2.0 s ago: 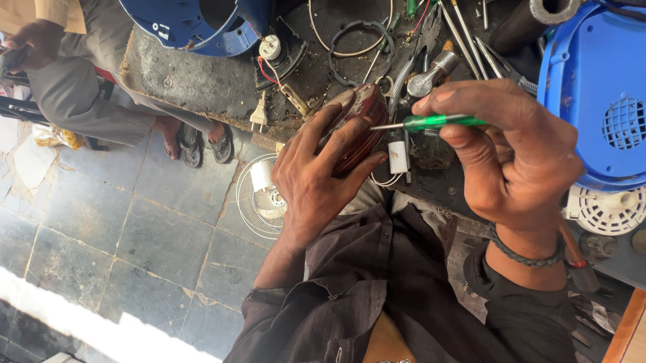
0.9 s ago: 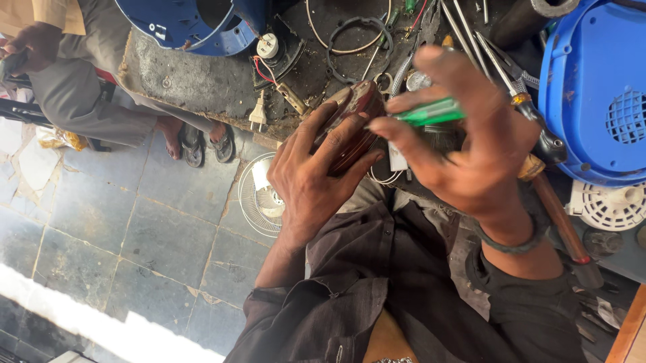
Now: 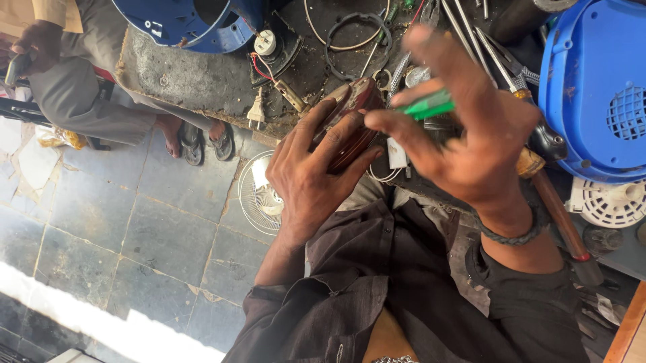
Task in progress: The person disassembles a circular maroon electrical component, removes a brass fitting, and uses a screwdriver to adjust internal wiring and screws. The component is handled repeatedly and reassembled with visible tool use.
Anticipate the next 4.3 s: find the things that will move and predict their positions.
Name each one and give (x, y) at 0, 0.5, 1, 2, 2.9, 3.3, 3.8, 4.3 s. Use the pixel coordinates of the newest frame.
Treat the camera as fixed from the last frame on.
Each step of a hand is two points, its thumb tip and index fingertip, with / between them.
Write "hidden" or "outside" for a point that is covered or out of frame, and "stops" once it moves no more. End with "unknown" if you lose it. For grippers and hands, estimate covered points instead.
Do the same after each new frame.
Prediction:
round maroon fan motor: (344, 125) (344, 127) (344, 125) (346, 128) (284, 137) (269, 145) (262, 149) (299, 130)
green-handled screwdriver: (417, 109) (420, 112) (415, 119) (421, 127) (461, 68) (477, 44) stops
left hand: (378, 153)/(356, 112) (380, 153)/(357, 113) (378, 154)/(356, 115) (376, 152)/(347, 111) (282, 171)/(239, 136) (255, 184)/(217, 148) (216, 200)/(193, 159) (288, 171)/(261, 136)
right hand: (375, 124)/(414, 44) (399, 117)/(426, 68) (384, 124)/(416, 82) (402, 123)/(436, 99) (493, 107)/(493, 94) (395, 131)/(406, 89) (291, 180)/(288, 104) (319, 152)/(300, 87)

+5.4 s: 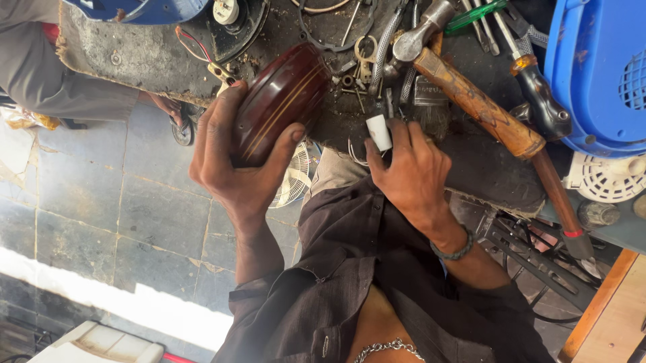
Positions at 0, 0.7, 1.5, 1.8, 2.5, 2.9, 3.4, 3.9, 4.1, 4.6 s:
round maroon fan motor: (279, 105) (276, 107) (279, 107) (282, 110) (298, 121) stops
white capacitor with wires: (380, 132) (452, 43) (464, 43) stops
metal tubular socket wrench: (390, 105) (390, 105) (404, 108) (413, 104) (389, 111) (385, 122) stops
left hand: (300, 123)/(239, 87) (296, 129)/(233, 94) (297, 133)/(233, 97) (301, 133)/(237, 97) (338, 149)/(264, 103) (346, 146)/(251, 100) (353, 138)/(264, 106) (342, 133)/(272, 99) (343, 136)/(275, 104) (339, 136)/(287, 105)
right hand: (368, 141)/(392, 120) (443, 62)/(459, 45) (417, 126)/(428, 120) (421, 124)/(431, 114) (404, 142)/(400, 125) (405, 125)/(412, 120) (321, 145)/(316, 132) (326, 141)/(332, 127) (323, 146)/(336, 130) (328, 145)/(348, 135)

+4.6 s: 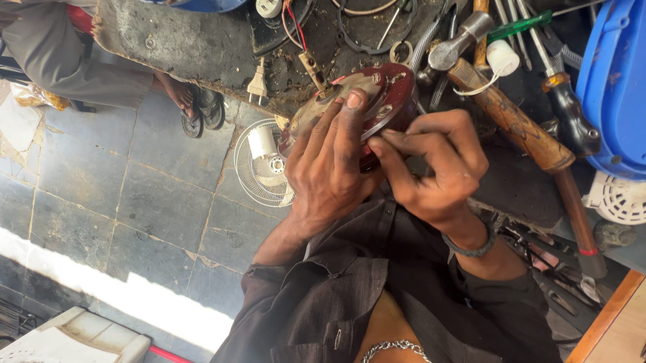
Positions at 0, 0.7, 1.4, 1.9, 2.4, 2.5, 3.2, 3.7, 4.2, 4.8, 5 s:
round maroon fan motor: (349, 113) (360, 110) (358, 114) (360, 113) (363, 115) (362, 115) (351, 124) (350, 118) stops
green-handled screwdriver: (536, 19) (536, 19) (536, 19) (536, 19) (536, 19) (536, 19) (536, 19) (536, 19) (515, 26) (546, 94) (464, 155)
left hand: (383, 132)/(348, 95) (381, 134)/(349, 95) (382, 135)/(363, 107) (377, 137)/(360, 110) (365, 140)/(333, 112) (363, 142)/(320, 118) (372, 153)/(313, 123) (373, 146)/(329, 108) (400, 140)/(370, 93) (401, 141)/(374, 87) (400, 144)/(383, 101)
right hand: (372, 140)/(393, 132) (368, 146)/(395, 139) (369, 143)/(406, 156) (364, 145)/(400, 154) (357, 158)/(380, 148) (352, 161)/(369, 153) (349, 165)/(366, 154) (350, 156)/(373, 147) (555, 39)/(535, 18) (528, 101)/(553, 78) (474, 143)/(506, 117)

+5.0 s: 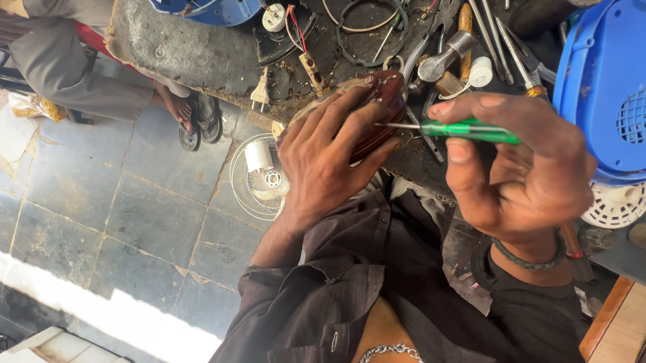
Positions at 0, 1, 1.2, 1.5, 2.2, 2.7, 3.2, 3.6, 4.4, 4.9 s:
round maroon fan motor: (353, 117) (350, 119) (351, 117) (350, 122) (348, 122) (347, 119) (349, 115) (349, 117) (352, 120) (329, 146)
green-handled screwdriver: (452, 129) (449, 135) (446, 135) (428, 144) (435, 141) (433, 147) (445, 140) (439, 143) (510, 140) (393, 157)
left hand: (395, 143)/(379, 102) (395, 141)/(379, 112) (395, 143)/(379, 115) (394, 145)/(378, 115) (394, 142)/(367, 95) (390, 141)/(378, 103) (392, 138)/(380, 106) (393, 141)/(379, 112) (383, 143)/(350, 98) (352, 190)/(313, 174)
right hand: (461, 131)/(485, 103) (457, 136)/(469, 131) (457, 137)/(466, 132) (441, 149)/(453, 133) (398, 145)/(453, 98) (394, 143)/(430, 87) (412, 140)/(466, 89) (401, 142)/(440, 99) (475, 130)/(546, 79) (372, 171)/(376, 122)

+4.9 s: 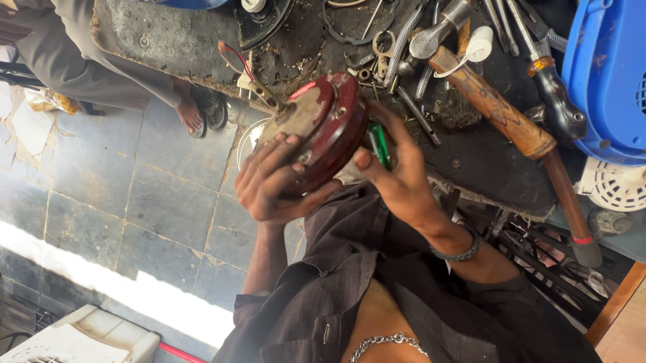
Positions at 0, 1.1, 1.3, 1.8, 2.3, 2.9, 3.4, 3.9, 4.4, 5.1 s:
round maroon fan motor: (314, 133) (322, 92) (323, 88) (326, 87) stops
green-handled screwdriver: (380, 144) (441, 109) (463, 112) (488, 120) (503, 118) (387, 121) (372, 121) (366, 121) (355, 130) (344, 129)
left hand: (342, 178)/(298, 164) (312, 97)/(307, 61) (304, 92)/(309, 66) (314, 94)/(309, 60) (308, 90)/(298, 68) (311, 90)/(317, 64) (311, 85)/(315, 66) (314, 84)/(323, 72) (316, 86)/(322, 76) (317, 84)/(314, 72)
right hand: (360, 159)/(366, 104) (414, 90)/(419, 92) (433, 93)/(432, 97) (463, 95)/(454, 100) (522, 95)/(506, 94) (390, 128)/(387, 109) (378, 129)/(375, 110) (371, 127)/(365, 109) (353, 139)/(348, 115) (344, 138)/(334, 108)

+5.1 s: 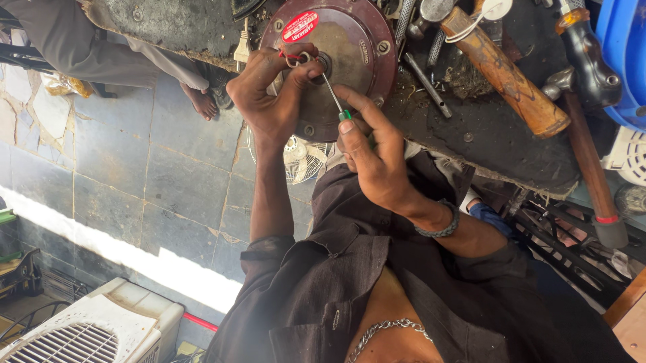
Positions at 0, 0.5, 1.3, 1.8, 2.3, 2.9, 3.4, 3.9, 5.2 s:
green-handled screwdriver: (345, 115) (362, 107) (356, 115) (344, 119) (343, 121) (342, 110) (358, 82) (366, 105) (362, 110)
left hand: (314, 66)/(310, 53) (317, 68)/(317, 52) (313, 70)/(313, 54) (313, 66)/(311, 49) (315, 65)/(312, 49) (324, 71)/(312, 53) (321, 77)/(317, 54) (318, 73)/(318, 60) (315, 70)/(320, 57)
right hand: (345, 125)/(335, 92) (361, 118)/(345, 90) (354, 125)/(338, 92) (342, 129)/(335, 90) (339, 128)/(335, 88) (338, 118)/(334, 83) (348, 84)/(358, 71) (359, 112)/(368, 89) (360, 116)/(353, 96)

